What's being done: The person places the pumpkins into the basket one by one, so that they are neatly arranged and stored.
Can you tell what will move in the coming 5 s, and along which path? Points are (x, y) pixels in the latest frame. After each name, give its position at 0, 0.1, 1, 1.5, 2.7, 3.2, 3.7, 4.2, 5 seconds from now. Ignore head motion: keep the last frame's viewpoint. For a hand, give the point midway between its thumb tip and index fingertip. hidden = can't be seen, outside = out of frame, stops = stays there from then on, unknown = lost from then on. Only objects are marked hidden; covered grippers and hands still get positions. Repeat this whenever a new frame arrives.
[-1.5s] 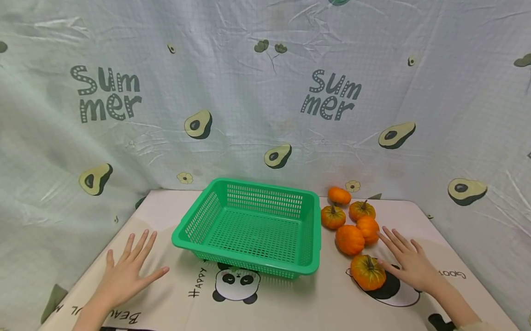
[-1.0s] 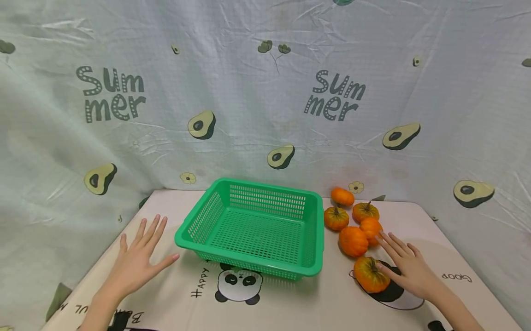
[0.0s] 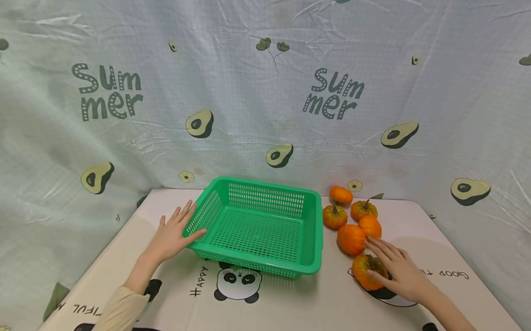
small orange-green pumpkin: (369, 271) (369, 271) (368, 270) (367, 269) (365, 263) (361, 252) (350, 241) (335, 221) (308, 204)
right hand: (359, 256) (359, 258) (355, 267) (354, 266) (352, 261) (349, 249) (339, 238) (324, 219) (298, 202)

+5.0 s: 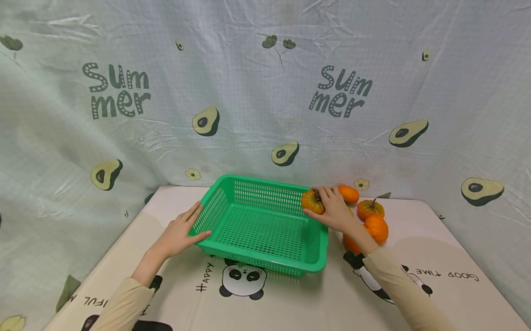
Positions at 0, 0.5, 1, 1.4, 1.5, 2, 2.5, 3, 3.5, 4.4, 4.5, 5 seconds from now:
small orange-green pumpkin: (314, 202) (302, 205) (299, 212) (299, 214) (298, 214) (297, 216) stops
right hand: (303, 200) (291, 206) (288, 213) (288, 216) (288, 216) (288, 218) (287, 218) (292, 207) (301, 213) (331, 225) (333, 226) (343, 233)

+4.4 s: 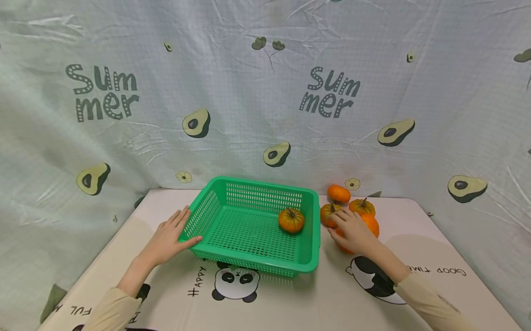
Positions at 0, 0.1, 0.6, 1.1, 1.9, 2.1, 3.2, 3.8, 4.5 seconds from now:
orange pumpkin with green top: (348, 240) (348, 240) (347, 238) (347, 238) (342, 240) (344, 240) (338, 243) (336, 247) (335, 247)
right hand: (322, 225) (325, 226) (335, 232) (340, 237) (334, 240) (334, 241) (328, 242) stops

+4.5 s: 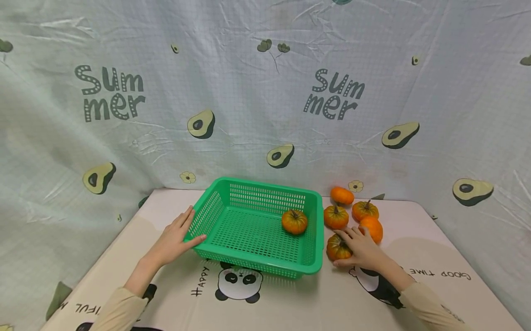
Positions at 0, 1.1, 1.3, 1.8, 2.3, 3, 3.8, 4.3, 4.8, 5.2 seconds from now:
orange pumpkin with green top: (340, 248) (344, 237) (342, 235) (337, 228) (326, 226) (308, 224) (298, 231) (293, 237) stops
right hand: (329, 247) (333, 236) (332, 233) (326, 224) (314, 224) (295, 222) (285, 231) (281, 236) (282, 238) (281, 242)

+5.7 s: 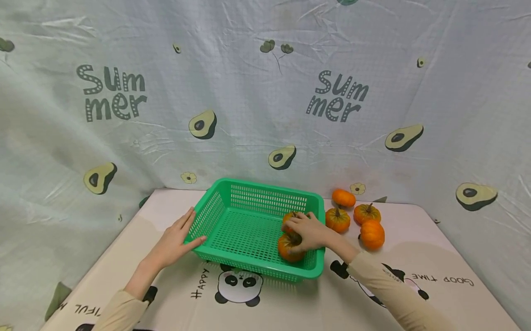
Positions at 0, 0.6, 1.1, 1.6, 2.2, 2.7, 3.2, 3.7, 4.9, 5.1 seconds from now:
right hand: (279, 241) (289, 220) (316, 219) (333, 216) (331, 210) stops

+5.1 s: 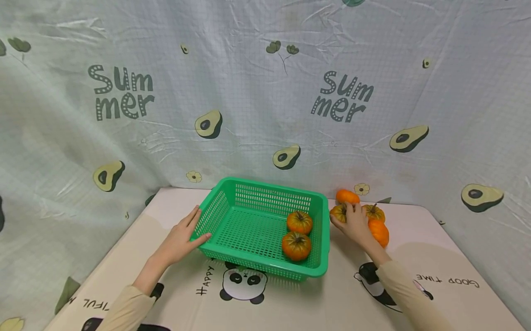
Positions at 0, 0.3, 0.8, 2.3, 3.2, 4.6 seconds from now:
small orange-green pumpkin: (342, 216) (343, 213) (342, 209) (287, 177) (274, 195) (273, 217)
right hand: (333, 210) (334, 208) (333, 204) (277, 172) (264, 189) (261, 207)

